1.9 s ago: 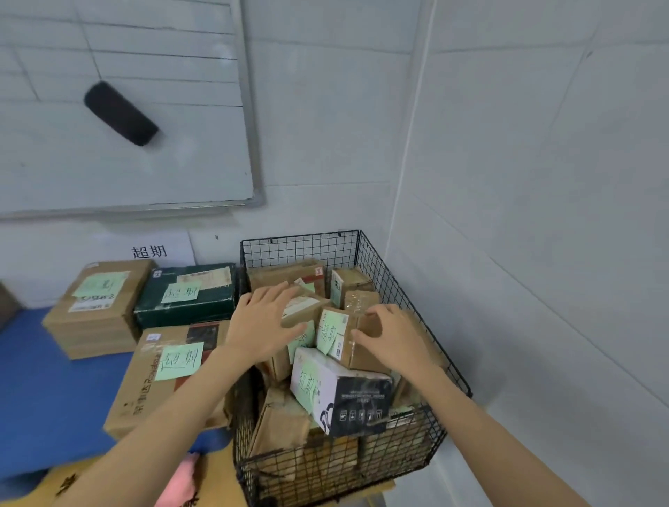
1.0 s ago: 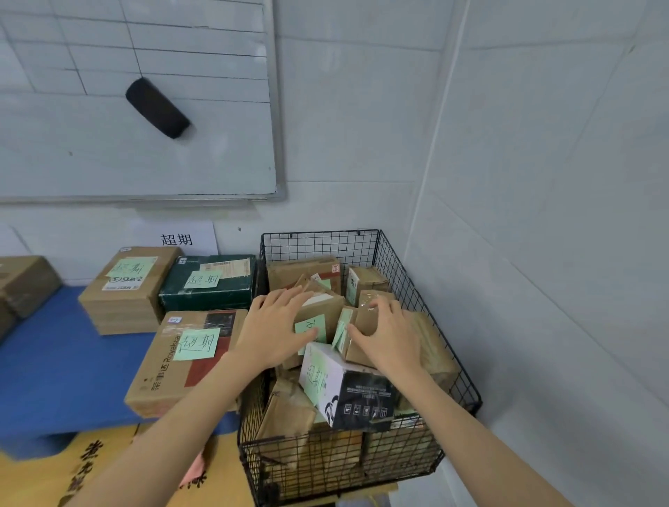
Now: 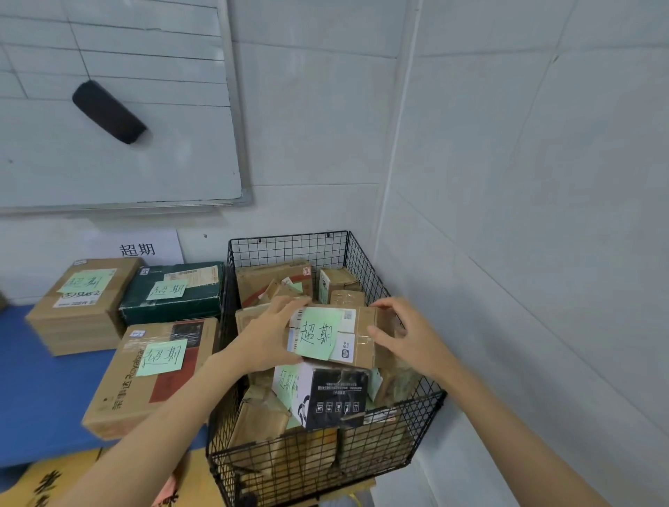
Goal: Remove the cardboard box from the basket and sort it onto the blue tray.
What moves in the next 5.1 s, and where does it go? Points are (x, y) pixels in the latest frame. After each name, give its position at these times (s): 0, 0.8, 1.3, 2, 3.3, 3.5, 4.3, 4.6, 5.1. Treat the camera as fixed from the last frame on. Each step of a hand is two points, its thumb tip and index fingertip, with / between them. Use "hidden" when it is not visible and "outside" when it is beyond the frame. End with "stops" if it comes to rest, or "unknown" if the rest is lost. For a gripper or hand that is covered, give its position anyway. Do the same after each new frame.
long brown cardboard box with green 超期 note: (333, 336) (310, 289) (297, 248) (163, 277) outside outside (30, 370) (38, 370) (54, 358)
left hand: (307, 358)/(310, 295) (276, 321)/(261, 266) (261, 285)/(228, 231) (136, 338)/(34, 287) outside outside outside (6, 390)/outside (30, 374)/(17, 341)
right hand: (366, 331)/(369, 307) (358, 282)/(364, 259) (344, 250)/(355, 214) (213, 279)/(232, 217) outside outside/(4, 323) (72, 335)/(93, 318) (80, 319)/(105, 310) (96, 317)/(115, 307)

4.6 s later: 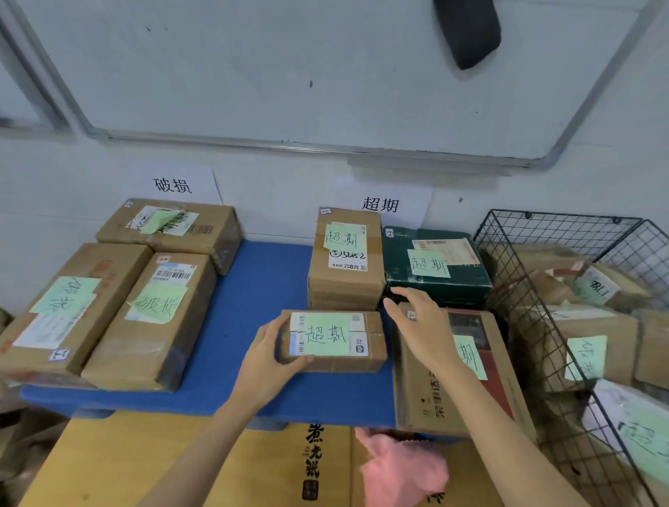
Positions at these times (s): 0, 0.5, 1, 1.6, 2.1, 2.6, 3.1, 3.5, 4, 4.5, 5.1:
long brown cardboard box with green 超期 note: (332, 340) (344, 329) stops
white and black box with green note: (632, 429) (632, 429) (632, 429) (632, 429) (632, 429) (632, 429) (663, 448) (642, 436) (625, 417) outside outside
left hand: (309, 355)/(288, 311) (324, 341)/(304, 300) (328, 335)/(309, 293) (328, 314)/(316, 276) (513, 359)/(481, 287) outside outside outside outside outside outside
right hand: (387, 298)/(392, 286) (394, 296)/(399, 283) (399, 305)/(405, 287) (419, 304)/(430, 262) (651, 352)/outside outside outside outside outside outside outside

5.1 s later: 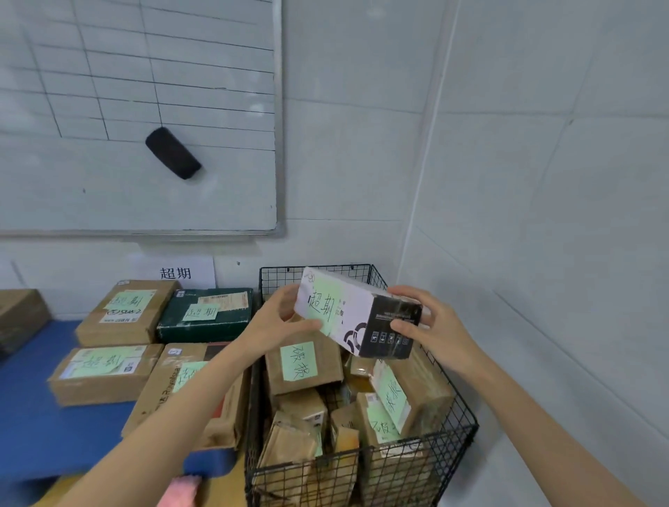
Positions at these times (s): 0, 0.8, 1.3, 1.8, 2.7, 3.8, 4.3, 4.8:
white and black box with green note: (356, 313) (307, 269) (295, 255) (267, 269) (73, 290) (56, 418) (86, 409) (89, 408)
left hand: (323, 325)/(307, 288) (288, 286)/(242, 253) (268, 278)/(224, 246) (227, 305)/(181, 273) outside outside (23, 423)/(34, 376) (13, 403)/(19, 357)
right hand: (391, 323)/(390, 292) (365, 280)/(371, 253) (371, 253)/(362, 235) (318, 284)/(341, 238) (122, 290)/(143, 236) (102, 358)/(120, 329) (129, 357)/(146, 330) (119, 357)/(134, 327)

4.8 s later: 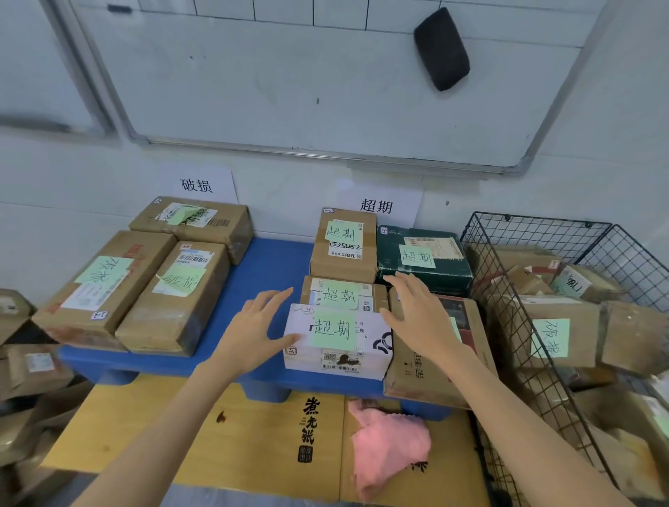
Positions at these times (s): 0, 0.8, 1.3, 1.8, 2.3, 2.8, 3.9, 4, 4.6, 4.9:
left hand: (301, 332)/(290, 286) (392, 321)/(369, 267) outside/(630, 320) outside outside outside outside outside outside outside
right hand: (382, 305)/(388, 273) (502, 308)/(529, 251) outside outside outside outside outside outside outside outside

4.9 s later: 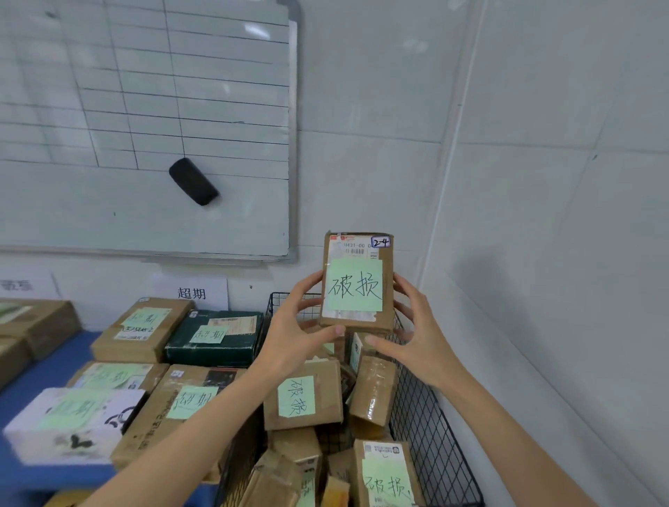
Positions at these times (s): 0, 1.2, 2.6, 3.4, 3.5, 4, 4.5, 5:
small brown box with green 破损 note, marked 2-4: (358, 280) outside outside outside outside outside outside outside
left hand: (345, 327)/(324, 271) outside outside outside outside outside outside outside
right hand: (360, 340)/(389, 271) outside outside outside outside outside outside outside

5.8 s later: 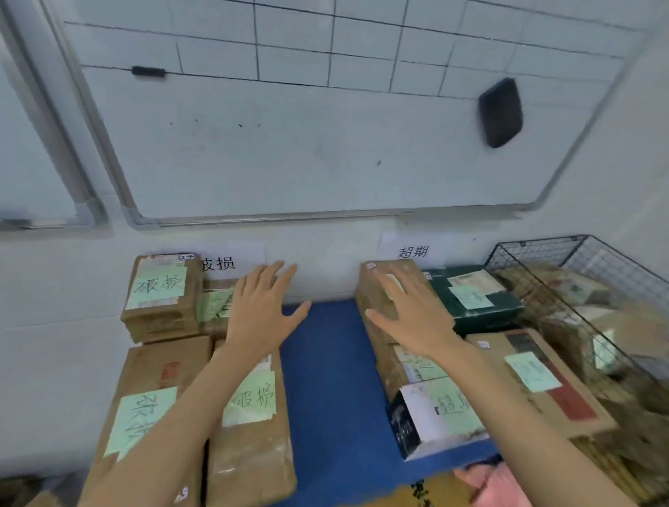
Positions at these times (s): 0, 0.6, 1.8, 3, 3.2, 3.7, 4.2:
wide brown box with green 破损 note: hidden (597, 343) (597, 343) (599, 342) (592, 340) (586, 336) (668, 259)
left hand: (306, 300)/(291, 272) (664, 391)/(612, 334) outside (648, 329)/(613, 303) (630, 330)/(594, 305) (616, 333)/(577, 307) outside/(660, 241)
right hand: (369, 306)/(375, 264) outside outside (626, 325)/(606, 307) (620, 322)/(607, 310) (620, 319)/(609, 307) outside

